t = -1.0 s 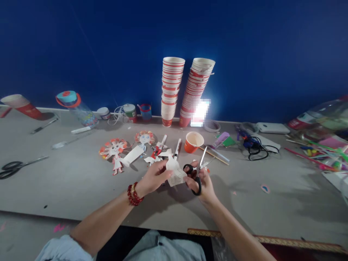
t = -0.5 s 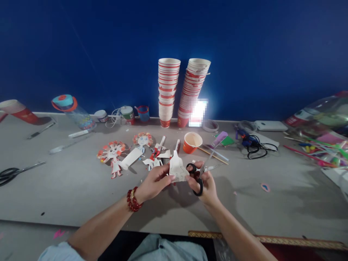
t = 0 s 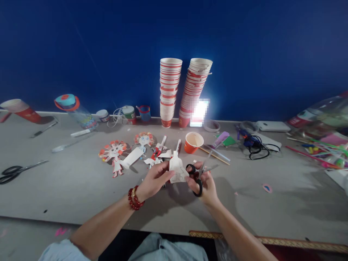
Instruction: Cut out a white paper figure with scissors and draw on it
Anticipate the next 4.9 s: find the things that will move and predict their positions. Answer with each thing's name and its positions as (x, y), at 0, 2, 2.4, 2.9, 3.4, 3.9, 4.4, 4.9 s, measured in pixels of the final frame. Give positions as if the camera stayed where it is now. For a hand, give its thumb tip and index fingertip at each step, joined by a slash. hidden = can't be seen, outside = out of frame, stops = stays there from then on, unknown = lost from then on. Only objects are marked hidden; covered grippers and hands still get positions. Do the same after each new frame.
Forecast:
white paper figure: (178, 169) hidden (169, 167) (169, 167) (166, 165) (163, 162) (166, 163) (170, 165)
black-handled scissors: (198, 175) (181, 178) (181, 179) (179, 182) (181, 179) (179, 182) (185, 177) (195, 176)
right hand: (184, 180)/(192, 171) (180, 187)/(182, 185) (179, 187)/(181, 186) (177, 189)/(179, 188) (181, 187)/(183, 185) (179, 190)/(183, 188) (179, 182)/(186, 183) (195, 180)/(202, 174)

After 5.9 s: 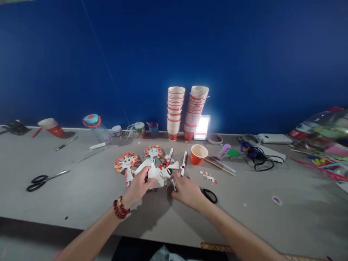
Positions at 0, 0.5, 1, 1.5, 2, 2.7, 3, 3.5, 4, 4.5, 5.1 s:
white paper figure: (154, 175) (165, 183) (178, 192) (177, 186) (175, 184) (176, 181) (179, 178) (178, 174) (178, 178) (178, 180) (173, 173)
black-handled scissors: (203, 192) (203, 192) (203, 192) (203, 192) (196, 187) (204, 191) (198, 181) (194, 173) (192, 175) (191, 175) (186, 181)
black pen: (174, 184) (207, 187) (204, 178) (186, 188) (188, 195) (188, 195) (188, 195) (188, 195) hidden hidden hidden
right hand: (175, 192)/(172, 180) (203, 187)/(199, 184) (205, 179)/(200, 179) (190, 194)/(182, 186) (198, 191)/(199, 188) (208, 196)/(210, 198) (196, 190)/(196, 185) (185, 182)/(190, 177) (184, 185)/(188, 179) (184, 186)/(188, 180) (186, 186)/(190, 187)

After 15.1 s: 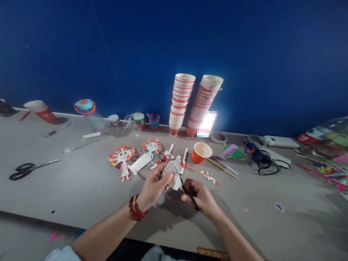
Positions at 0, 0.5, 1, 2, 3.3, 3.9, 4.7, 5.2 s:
right hand: (181, 196)/(192, 194) (183, 197)/(191, 195) (182, 196)/(180, 195) (181, 195)/(179, 194) (180, 194)/(189, 196) (180, 194)/(190, 196) (186, 205)/(189, 201) (185, 202)/(190, 201)

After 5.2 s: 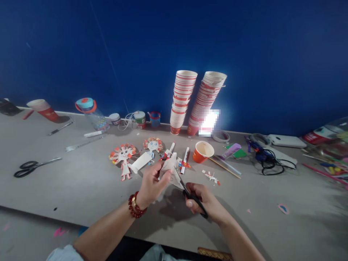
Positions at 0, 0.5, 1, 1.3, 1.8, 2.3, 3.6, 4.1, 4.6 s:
right hand: (186, 202)/(191, 201) (186, 200)/(193, 199) (184, 200)/(194, 198) (183, 202)/(193, 198) (182, 200)/(195, 197) (181, 200)/(194, 197) (181, 198)/(189, 197) (181, 198)/(187, 198) (181, 198)/(184, 198)

